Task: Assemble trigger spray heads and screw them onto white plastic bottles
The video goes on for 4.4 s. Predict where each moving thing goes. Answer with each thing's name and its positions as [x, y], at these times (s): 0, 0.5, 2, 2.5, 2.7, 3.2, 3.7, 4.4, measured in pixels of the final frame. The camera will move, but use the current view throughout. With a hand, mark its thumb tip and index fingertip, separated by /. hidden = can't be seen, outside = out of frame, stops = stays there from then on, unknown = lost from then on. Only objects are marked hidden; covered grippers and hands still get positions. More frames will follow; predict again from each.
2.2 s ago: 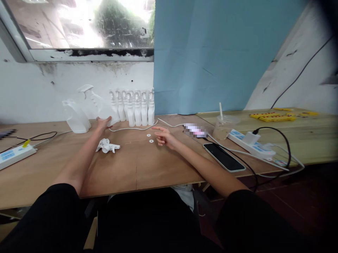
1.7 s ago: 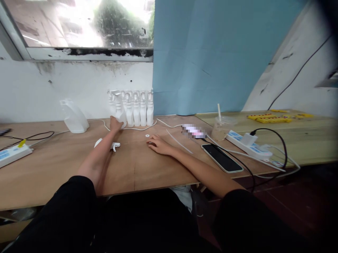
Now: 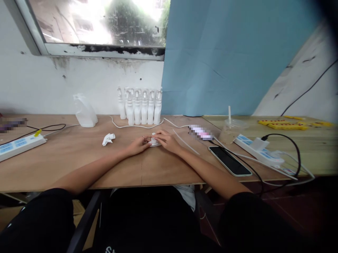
thin translucent dip tube: [185, 142] [185, 142] [185, 142] [175, 132] [185, 133] [175, 118] [172, 119] [164, 115]
right hand: [156, 138]/[150, 137] [154, 146]/[150, 137] [155, 139]/[153, 134] [178, 136]/[179, 137] [180, 126]/[178, 123] [163, 125]/[160, 131] [158, 129]/[157, 134] [153, 136]/[154, 139]

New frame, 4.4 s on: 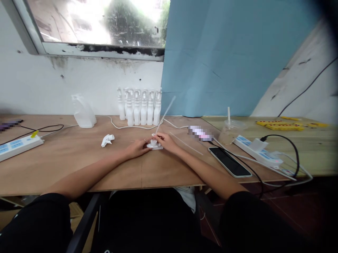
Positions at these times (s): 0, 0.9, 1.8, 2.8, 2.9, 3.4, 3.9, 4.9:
white plastic bottle: [84, 115] [85, 113] [123, 114] [130, 130] [130, 130] [138, 136] [139, 137] [140, 139]
white trigger spray head: [154, 145] [162, 130] [179, 118] [198, 116] [195, 117] [166, 128] [166, 129] [165, 131]
thin translucent dip tube: [165, 115] [144, 126] [164, 119] [169, 122] [168, 123] hidden hidden hidden
left hand: [151, 148]/[154, 141] [93, 108]/[71, 105] [124, 124]/[119, 108] [133, 138]/[134, 122] [133, 138]/[135, 123] [140, 145]/[144, 128] [140, 145]/[144, 129] [141, 147]/[145, 131]
right hand: [153, 137]/[155, 140] [160, 134]/[166, 132] [179, 120]/[180, 119] [198, 116]/[200, 119] [195, 117]/[197, 118] [163, 131]/[164, 125] [161, 137]/[162, 127] [160, 132]/[161, 131]

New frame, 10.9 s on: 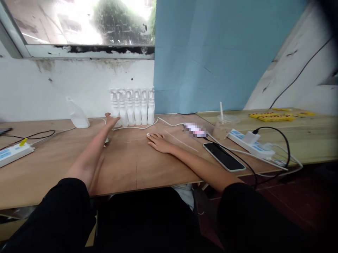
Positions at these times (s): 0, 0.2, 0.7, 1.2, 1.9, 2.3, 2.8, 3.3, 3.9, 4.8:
white trigger spray head: [106, 142] [106, 142] [134, 142] [142, 145] [143, 145] [143, 145] [143, 145] [142, 145] [144, 145] [146, 146]
thin translucent dip tube: [182, 141] [182, 141] [182, 141] [182, 141] [182, 141] [182, 141] [182, 141] [182, 141] [177, 139] [164, 116]
left hand: [119, 117]/[112, 113] [117, 123]/[111, 120] [134, 145]/[137, 141] [145, 145]/[146, 143] [144, 146]/[144, 140] [144, 149]/[145, 142] [144, 148]/[145, 143] [144, 148]/[144, 143] [144, 150]/[145, 138] [145, 152]/[147, 141]
right hand: [148, 143]/[146, 137] [148, 143]/[146, 138] [150, 140]/[149, 140] [150, 136]/[151, 137] [146, 148]/[144, 143] [147, 147]/[145, 142] [146, 147]/[144, 144] [144, 147]/[139, 142] [169, 137]/[170, 138] [153, 129]/[153, 133]

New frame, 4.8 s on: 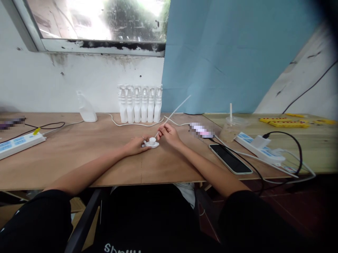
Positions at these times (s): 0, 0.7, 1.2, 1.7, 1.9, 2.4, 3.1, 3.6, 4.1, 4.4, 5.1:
white plastic bottle: [87, 110] [87, 110] [87, 110] [87, 110] [87, 110] [87, 110] [93, 105] [122, 123] [113, 125] [112, 126] [124, 131]
white trigger spray head: [152, 143] [152, 143] [151, 144] [150, 137] [154, 137] [158, 137] [158, 134] [182, 123] [187, 122] [186, 123] [164, 129]
thin translucent dip tube: [173, 114] [165, 111] [154, 118] [143, 121] [143, 122] [141, 125] [143, 124] [160, 122] [159, 123] [158, 124] [152, 130]
left hand: [150, 148]/[152, 138] [150, 149]/[153, 139] [151, 149]/[152, 141] [150, 140]/[149, 135] [150, 138]/[152, 136] [108, 113]/[105, 109] [99, 106]/[95, 96] [129, 130]/[134, 119] [125, 131]/[130, 121] [125, 131]/[131, 121] [134, 139]/[141, 128]
right hand: [160, 126]/[160, 131] [153, 133]/[155, 135] [151, 138]/[155, 140] [156, 140]/[155, 129] [151, 147]/[153, 130] [156, 141]/[156, 131] [158, 137]/[157, 130] [182, 120]/[179, 121] [188, 115]/[190, 125] [185, 117]/[188, 126] [167, 132]/[163, 132]

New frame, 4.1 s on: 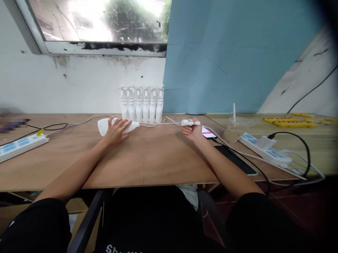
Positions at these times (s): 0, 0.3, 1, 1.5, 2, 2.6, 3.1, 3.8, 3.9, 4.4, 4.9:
white plastic bottle: [115, 126] [114, 127] [126, 133] [133, 138] [136, 141] [140, 136] [140, 136] [140, 136] [140, 136] [142, 137] [147, 136]
white trigger spray head: [190, 123] [188, 123] [166, 130] [162, 132] [162, 136] [166, 131] [166, 131] [166, 131] [166, 130] [168, 130] [171, 125]
thin translucent dip tube: [161, 124] [160, 124] [154, 131] hidden hidden hidden hidden hidden hidden hidden hidden
left hand: [126, 132]/[132, 122] [126, 132]/[132, 122] [136, 140]/[143, 128] [144, 146]/[147, 133] [134, 148]/[137, 133] [140, 146]/[141, 128] [140, 145]/[141, 128] [140, 146]/[142, 128] [140, 146]/[142, 128] [141, 145]/[143, 128] [145, 146]/[145, 128]
right hand: [190, 116]/[192, 125] [187, 118]/[191, 126] [170, 133]/[165, 133] [158, 137]/[158, 131] [158, 141]/[157, 135] [162, 134]/[163, 132] [161, 133]/[165, 130] [161, 134]/[166, 129] [161, 134]/[165, 130] [162, 131]/[166, 131] [162, 134]/[162, 123]

